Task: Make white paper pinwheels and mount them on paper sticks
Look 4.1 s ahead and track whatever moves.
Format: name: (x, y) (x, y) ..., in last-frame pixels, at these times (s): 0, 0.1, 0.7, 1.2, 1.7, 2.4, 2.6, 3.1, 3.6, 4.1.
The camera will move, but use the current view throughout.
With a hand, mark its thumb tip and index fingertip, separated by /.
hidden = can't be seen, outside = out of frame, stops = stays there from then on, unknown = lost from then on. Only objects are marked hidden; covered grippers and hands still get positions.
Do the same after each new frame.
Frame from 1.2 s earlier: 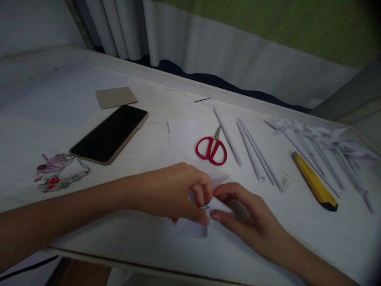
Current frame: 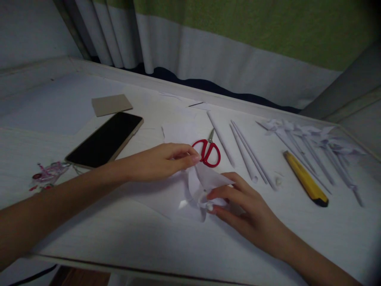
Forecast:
white paper pinwheel head: (207, 193) (207, 193) (207, 190) (210, 201) (212, 209) (209, 211) (206, 215) (193, 222) (196, 223) (196, 233)
left hand: (200, 160)/(200, 166) (200, 159)/(198, 165) (197, 168)/(197, 169) (198, 173)/(202, 169) (196, 181)/(205, 178) (197, 185)/(202, 187) (195, 190)/(201, 192) (194, 199)/(201, 201) (191, 208)/(205, 208) (193, 216)/(201, 218)
right hand: (216, 210)/(208, 202) (217, 211)/(209, 204) (217, 212)/(212, 201) (221, 228)/(216, 216) (223, 241)/(217, 227) (221, 239)/(215, 226) (219, 245)/(204, 222) (213, 247)/(189, 236) (209, 246)/(202, 234) (217, 247)/(201, 236)

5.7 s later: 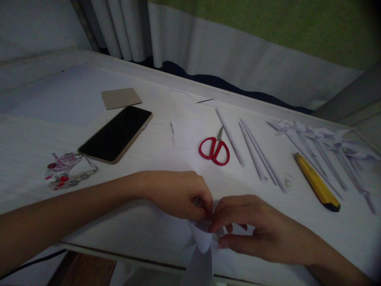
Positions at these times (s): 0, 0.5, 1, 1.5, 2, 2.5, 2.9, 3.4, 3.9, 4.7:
white paper pinwheel head: (204, 234) (202, 234) (200, 230) (199, 228) (200, 219) (214, 188) (226, 178) (228, 178) stops
left hand: (200, 214)/(211, 229) (205, 216)/(209, 226) (202, 213)/(206, 222) (203, 212)/(206, 221) (206, 201)/(214, 217) (223, 167)/(230, 160) (221, 206)/(235, 166) (231, 200)/(231, 187) (231, 201)/(246, 186) (227, 194)/(236, 176)
right hand: (223, 248)/(209, 239) (218, 246)/(209, 239) (212, 238)/(207, 232) (211, 229)/(207, 225) (216, 230)/(210, 225) (224, 210)/(216, 200) (236, 203)/(229, 196) (234, 201)/(245, 176) (232, 203)/(230, 182) (237, 197)/(235, 189)

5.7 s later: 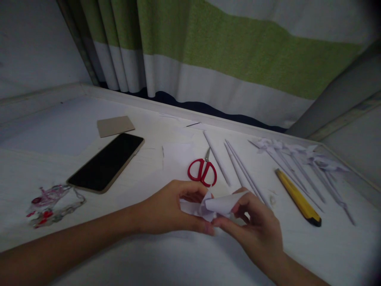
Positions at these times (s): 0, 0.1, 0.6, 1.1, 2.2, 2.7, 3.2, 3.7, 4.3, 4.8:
white paper pinwheel head: (211, 206) (212, 203) (210, 199) (203, 199) (185, 156) (182, 130) (177, 135) (185, 139) (193, 152) (207, 180)
rolled white paper stick: (217, 158) (217, 158) (217, 158) (217, 158) (217, 158) (218, 158) (218, 163) (243, 130) (254, 134) (287, 170)
left hand: (214, 235)/(217, 213) (215, 226)/(219, 214) (209, 205)/(216, 203) (216, 221)/(213, 212) (194, 158)/(186, 158) (183, 131)/(187, 130) (177, 133)/(182, 132) (195, 150)/(194, 142) (207, 168)/(202, 157) (232, 203)/(221, 183)
right hand: (215, 219)/(234, 218) (214, 219)/(233, 216) (217, 211)/(221, 201) (215, 211)/(214, 206) (247, 173)/(248, 169) (235, 165)/(238, 161) (226, 165)/(226, 160) (238, 158)/(231, 152) (241, 163)/(232, 155) (259, 158)/(249, 151)

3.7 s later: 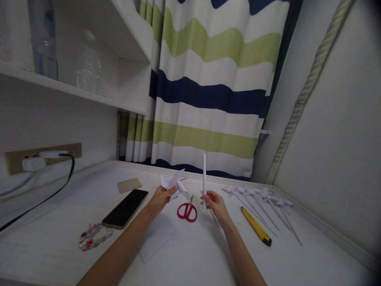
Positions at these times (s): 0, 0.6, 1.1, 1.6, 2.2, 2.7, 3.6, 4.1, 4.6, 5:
white paper pinwheel head: (175, 184) (178, 189) (183, 200) (196, 215) (196, 210) stops
rolled white paper stick: (204, 180) (206, 182) (224, 197) (216, 199) (210, 199) stops
left hand: (178, 187)/(179, 186) (182, 193)/(182, 192) (192, 207)/(190, 202) (196, 219)/(201, 213) (194, 213)/(196, 207) stops

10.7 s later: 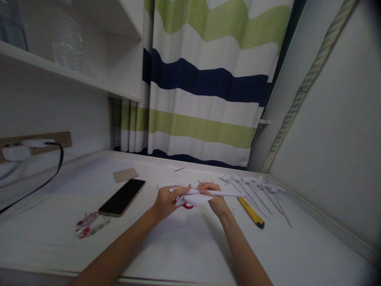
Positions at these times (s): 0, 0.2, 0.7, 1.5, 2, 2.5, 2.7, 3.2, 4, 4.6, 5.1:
white paper pinwheel head: (193, 199) (194, 201) (194, 203) (194, 205) (193, 204) (193, 204) (192, 203) (186, 186) (178, 181) (214, 157) (224, 178)
rolled white paper stick: (208, 192) (208, 193) (209, 194) (209, 194) (208, 194) (208, 193) (208, 193) (207, 188) (201, 182) (224, 175) (234, 194)
left hand: (190, 203)/(191, 192) (189, 202)/(191, 194) (189, 205)/(190, 193) (184, 199)/(188, 198) (185, 199)/(185, 197) (184, 197)/(186, 199) (184, 198)/(185, 199) (187, 187)/(184, 183) (172, 172)/(175, 180) (160, 165)/(160, 169) (162, 171)/(161, 170)
right hand: (201, 187)/(197, 188) (201, 188)/(197, 190) (202, 191)/(198, 193) (202, 192)/(198, 193) (201, 192)/(197, 192) (200, 191)/(196, 192) (199, 190)/(196, 192) (199, 183)/(195, 185) (213, 180)/(212, 177) (229, 185)/(230, 182) (240, 198)/(243, 196)

